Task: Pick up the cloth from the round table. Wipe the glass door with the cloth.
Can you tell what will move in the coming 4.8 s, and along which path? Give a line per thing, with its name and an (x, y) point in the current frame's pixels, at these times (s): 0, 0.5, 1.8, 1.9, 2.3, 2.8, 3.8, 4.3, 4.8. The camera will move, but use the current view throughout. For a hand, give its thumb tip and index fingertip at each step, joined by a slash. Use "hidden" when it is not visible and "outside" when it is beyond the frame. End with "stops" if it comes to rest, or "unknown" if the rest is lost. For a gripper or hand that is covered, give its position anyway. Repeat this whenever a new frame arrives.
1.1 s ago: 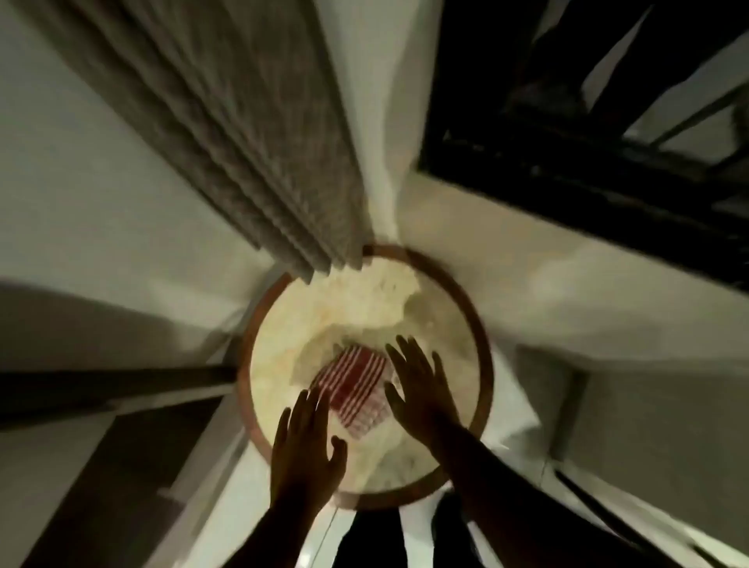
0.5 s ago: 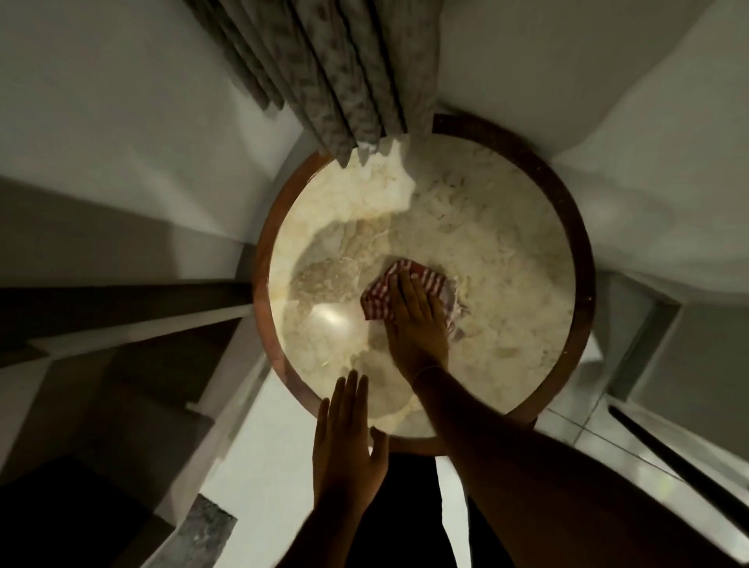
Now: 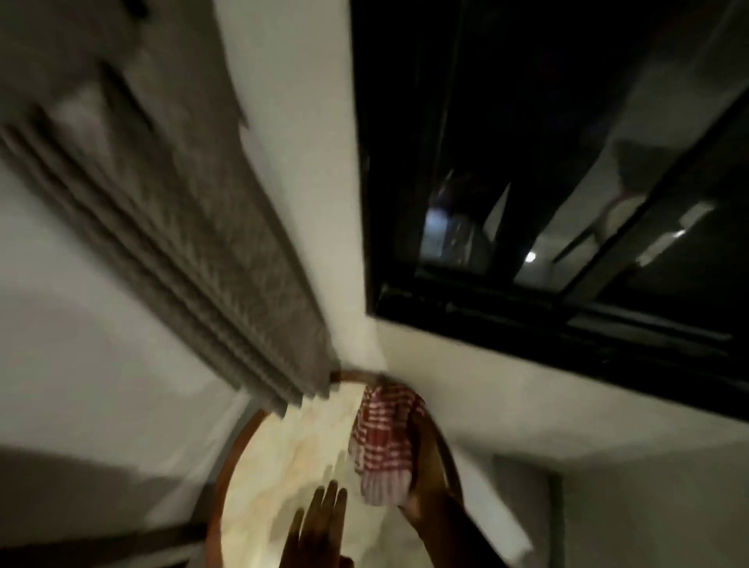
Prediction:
red and white checkered cloth: (469, 437) outside hidden hidden hidden hidden hidden hidden hidden

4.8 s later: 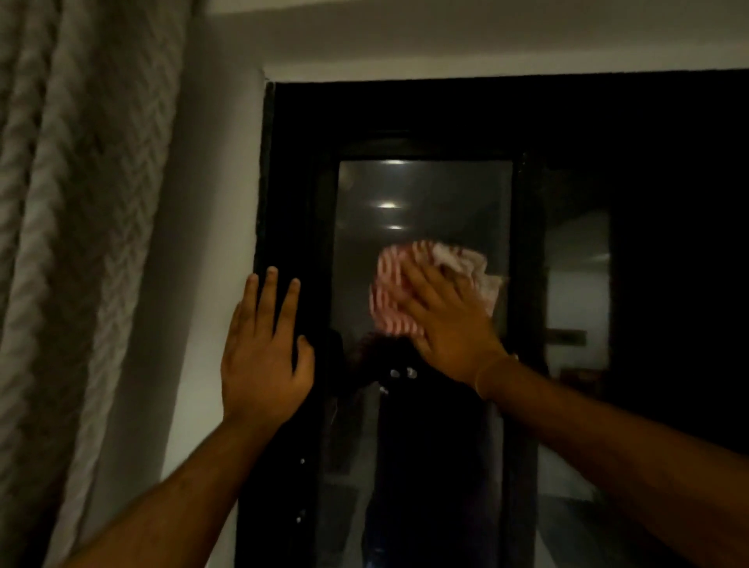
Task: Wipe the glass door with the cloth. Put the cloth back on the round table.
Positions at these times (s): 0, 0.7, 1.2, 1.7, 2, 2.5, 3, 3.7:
red and white checkered cloth: (431, 288) (448, 187) (386, 508) (411, 182) (484, 278) (343, 507) (420, 275) outside
left hand: (300, 335)/(285, 275) (291, 345)/(283, 280) (292, 346)/(282, 281) (290, 345)/(284, 281) (290, 344)/(284, 282) (290, 347)/(285, 285) (288, 369)/(277, 302) unknown
right hand: (410, 327)/(393, 278) (421, 221)/(417, 174) (406, 529)/(368, 504) (391, 223)/(377, 181) (458, 321)/(452, 269) (358, 540)/(332, 516) (406, 296)/(392, 292) unknown

